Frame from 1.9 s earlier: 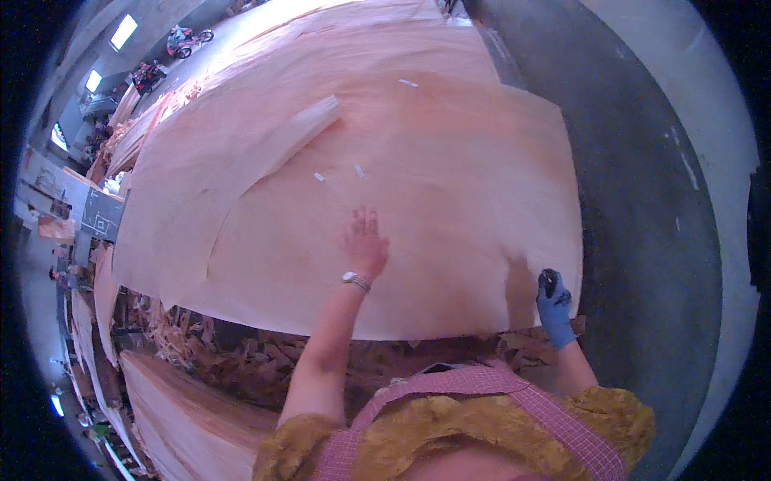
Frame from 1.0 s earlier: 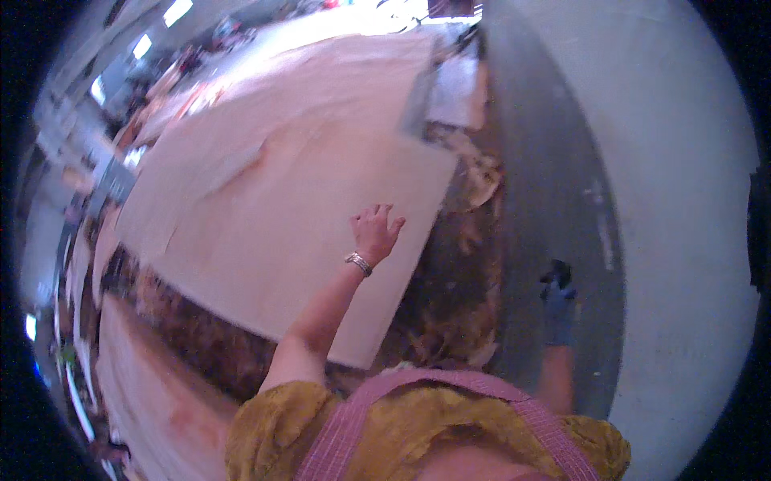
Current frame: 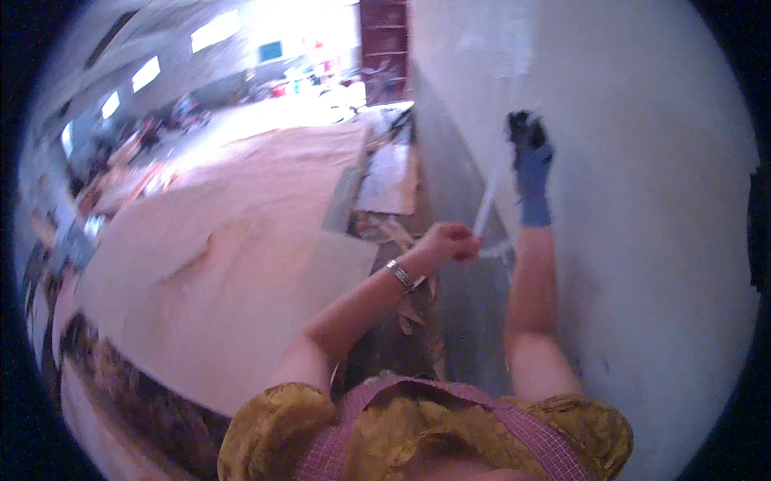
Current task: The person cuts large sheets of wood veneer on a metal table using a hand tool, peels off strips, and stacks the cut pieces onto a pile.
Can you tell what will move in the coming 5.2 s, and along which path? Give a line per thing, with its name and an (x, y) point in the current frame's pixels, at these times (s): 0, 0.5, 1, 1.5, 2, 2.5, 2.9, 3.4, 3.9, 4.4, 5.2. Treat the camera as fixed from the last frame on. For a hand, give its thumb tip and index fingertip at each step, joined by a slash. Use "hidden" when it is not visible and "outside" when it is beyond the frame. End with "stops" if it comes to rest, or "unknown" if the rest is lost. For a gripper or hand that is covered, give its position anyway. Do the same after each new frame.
small hand knife: (534, 130) (453, 239) (382, 282) (402, 284) (374, 201) (355, 251) (354, 247) (322, 316) (265, 458) (192, 414) (61, 345)
white perforated tape strip: (485, 210) (407, 297) (345, 315) (381, 297) (356, 236) (343, 242) (345, 237) (349, 375) outside (158, 463) (52, 342)
left hand: (478, 243)/(476, 249) (443, 192)/(459, 208) (361, 277)/(358, 287) (369, 326)/(375, 332) (356, 276)/(363, 281) (341, 276)/(346, 278) (353, 342)/(357, 348) (358, 411)/(355, 419) outside outside (73, 354)/(76, 352)
right hand: (527, 124)/(518, 114) (433, 233)/(435, 221) (366, 286)/(363, 258) (401, 291)/(399, 295) (370, 205)/(365, 198) (348, 258)/(350, 256) (348, 254)/(350, 251) (323, 316)/(318, 322) (271, 468)/(272, 469) (193, 421)/(186, 417) (61, 352)/(59, 346)

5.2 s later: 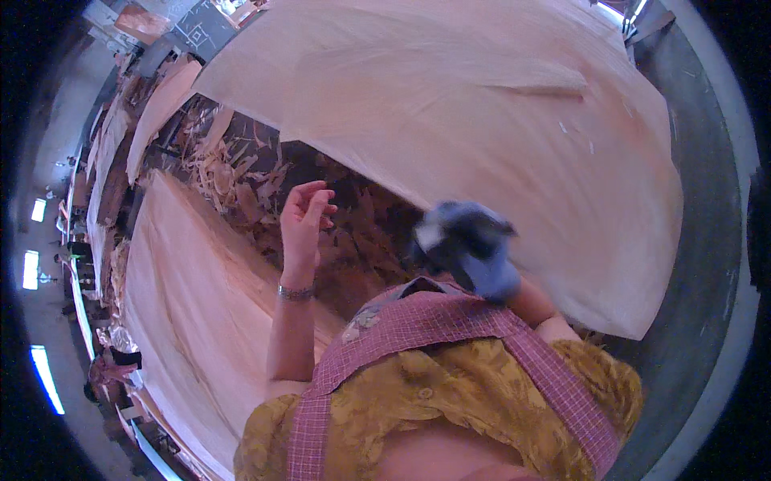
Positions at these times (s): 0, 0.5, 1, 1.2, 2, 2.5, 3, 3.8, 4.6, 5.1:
small hand knife: (464, 228) (339, 96) (381, 139) (343, 139) (433, 54) (434, 62) (369, 72) (457, 91) (477, 123) (504, 145)
white perforated tape strip: (429, 234) (278, 98) (284, 60) stops
narrow notched veneer piece: (422, 90) (422, 90) (386, 107) (361, 107) (338, 85) (332, 80) (302, 75) (321, 85) (313, 92) (311, 102)
large veneer sheet: (494, 144) (494, 144) (494, 144) (494, 144) (494, 144) (494, 144) (494, 144) (494, 144) (383, 75) (401, 86)
left hand: (321, 192)/(322, 185) (331, 109)/(332, 107) (364, 69)/(360, 51) (360, 80)/(363, 64) (289, 75)/(290, 70) (275, 72)/(280, 69) (259, 45)/(260, 44) (320, 45)/(328, 34) (307, 66)/(309, 51) (324, 59)/(326, 45)
right hand: (436, 247)/(428, 229) (330, 76)/(327, 62) (380, 139)/(381, 128) (339, 143)/(343, 131) (429, 57)/(436, 44) (431, 62)/(435, 61) (362, 75)/(368, 76) (455, 91)/(466, 87) (470, 128)/(485, 118) (498, 142)/(514, 143)

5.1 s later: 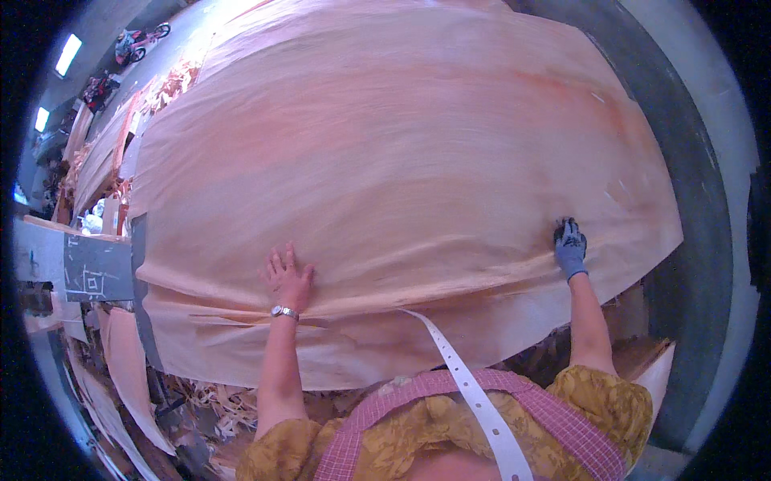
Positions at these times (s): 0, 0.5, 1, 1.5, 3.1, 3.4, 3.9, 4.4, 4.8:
small hand knife: (563, 228) (575, 246) (573, 276) (557, 267) (412, 360) (413, 351) (447, 283) (540, 227) (576, 217)
narrow notched veneer piece: (361, 337) (328, 353) (292, 368) (256, 382) outside outside (362, 249) (365, 221) (386, 240)
large veneer sheet: (404, 222) (416, 242) (424, 250) (377, 287) (413, 255) (413, 255) (413, 255) (413, 255) (433, 236)
left hand: (309, 269)/(289, 246) (303, 296)/(282, 276) (309, 321)/(287, 300) (265, 369)/(237, 363) (214, 473)/(213, 469) outside/(155, 469) unknown
right hand: (559, 231)/(566, 219) (572, 245)/(583, 234) (572, 274)/(582, 263) (550, 270)/(555, 256) (414, 369)/(403, 352) (408, 374)/(400, 341) (423, 300)/(422, 293) (523, 226)/(521, 215) (571, 213)/(578, 203)

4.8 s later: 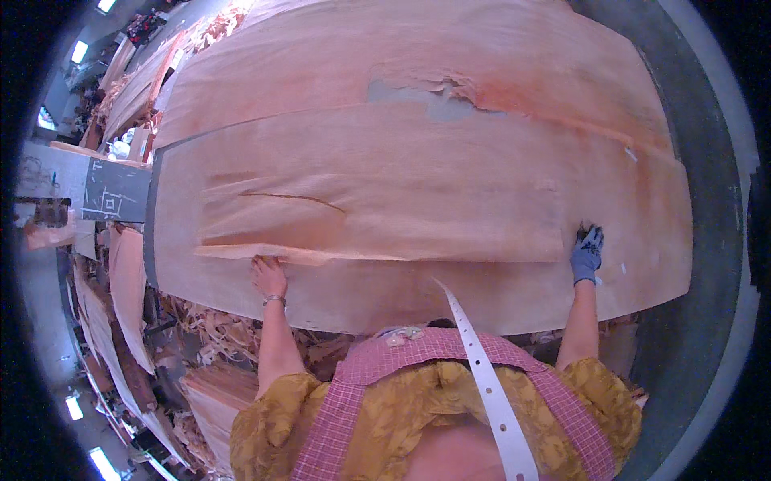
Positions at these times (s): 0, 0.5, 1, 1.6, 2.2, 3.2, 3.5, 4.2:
small hand knife: (584, 236) (581, 260) (543, 204) (564, 178) (564, 163) (543, 157) stops
narrow notched veneer piece: (379, 216) (383, 244) (372, 241) (379, 220) (399, 223) (393, 182) (393, 180) (369, 187)
left hand: (271, 263)/(252, 259) (271, 289)/(256, 283) (298, 234)/(291, 205) (307, 204)/(303, 191) (307, 209)/(303, 189) (303, 146)/(302, 136) (299, 147)/(299, 135) (371, 150)/(355, 122)
right hand: (579, 230)/(590, 220) (578, 255)/(590, 244) (540, 213)/(544, 195) (553, 177)/(560, 173) (558, 161)/(563, 159) (538, 162)/(542, 146) stops

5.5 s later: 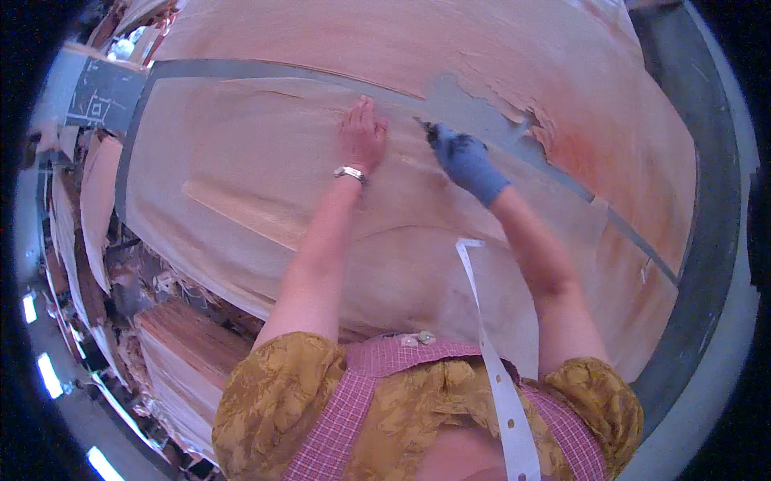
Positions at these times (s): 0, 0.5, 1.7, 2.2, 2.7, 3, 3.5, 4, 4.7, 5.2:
small hand knife: (431, 130) (402, 123) (611, 223) (536, 310) (560, 461) (584, 439) (599, 279) (569, 236) (530, 212) (481, 210)
white perforated tape strip: (488, 351) (488, 351) (488, 351) (488, 351) (513, 429) (537, 388) (567, 293) (533, 289) (510, 261) (470, 225)
narrow notched veneer piece: (379, 180) (379, 180) (379, 180) (407, 205) (400, 224) stops
left hand: (382, 121)/(368, 99) (379, 119)/(374, 101) (431, 158)/(430, 132) (443, 159)/(432, 127) (447, 165)/(431, 125) (446, 166)/(430, 126) (435, 166)/(425, 126) (534, 219)/(550, 203) (457, 160)/(468, 142) (450, 205)/(468, 193)
right hand: (436, 139)/(440, 134) (408, 135)/(412, 126) (615, 224)/(612, 218) (527, 310)/(529, 301) (536, 466)/(522, 436) (570, 447)/(536, 428) (578, 275)/(568, 268) (558, 234)/(552, 232) (516, 217)/(506, 215) (468, 215)/(466, 218)

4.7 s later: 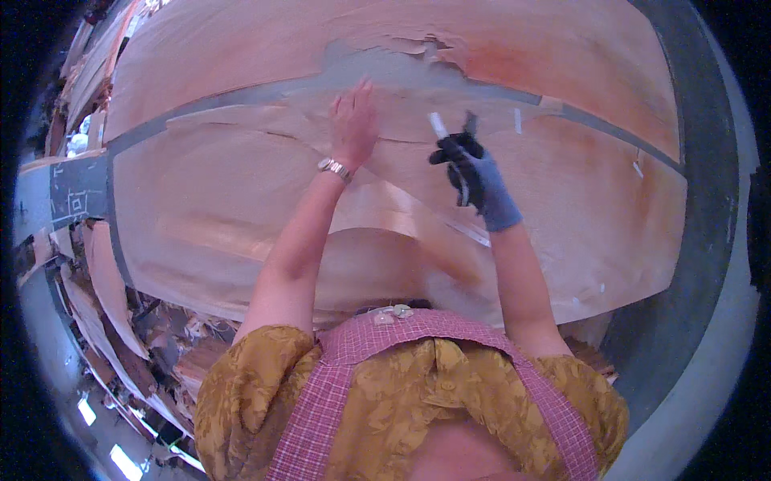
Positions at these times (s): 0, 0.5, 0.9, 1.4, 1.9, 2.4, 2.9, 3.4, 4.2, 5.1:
small hand knife: (467, 132) (420, 149) (463, 144) (503, 134) (552, 180) (532, 106) (305, 83) (317, 89) (296, 263) (423, 169)
white perforated tape strip: (461, 192) (421, 170) (463, 196) (476, 172) (491, 183) (509, 170) (312, 95) (330, 98) (315, 237) (291, 236)
narrow notched veneer piece: (301, 192) (301, 192) (301, 192) (310, 194) (306, 200) (265, 204) (265, 204) (265, 204) (265, 204) (270, 159)
left hand: (375, 111)/(378, 89) (386, 157)/(399, 139) (423, 162)/(437, 140) (438, 181)/(441, 152) (384, 221)/(395, 214) (370, 204)/(363, 168) (342, 139)/(326, 116) (323, 126)/(299, 105) (325, 116)/(306, 92) (196, 153)/(197, 157)
right hand: (451, 143)/(443, 145) (408, 160)/(409, 163) (448, 148)/(442, 153) (484, 133)/(476, 132) (560, 155)/(555, 142) (518, 113)/(510, 98) (303, 97)/(308, 94) (319, 100)/(332, 85) (288, 286)/(280, 268) (415, 191)/(414, 162)

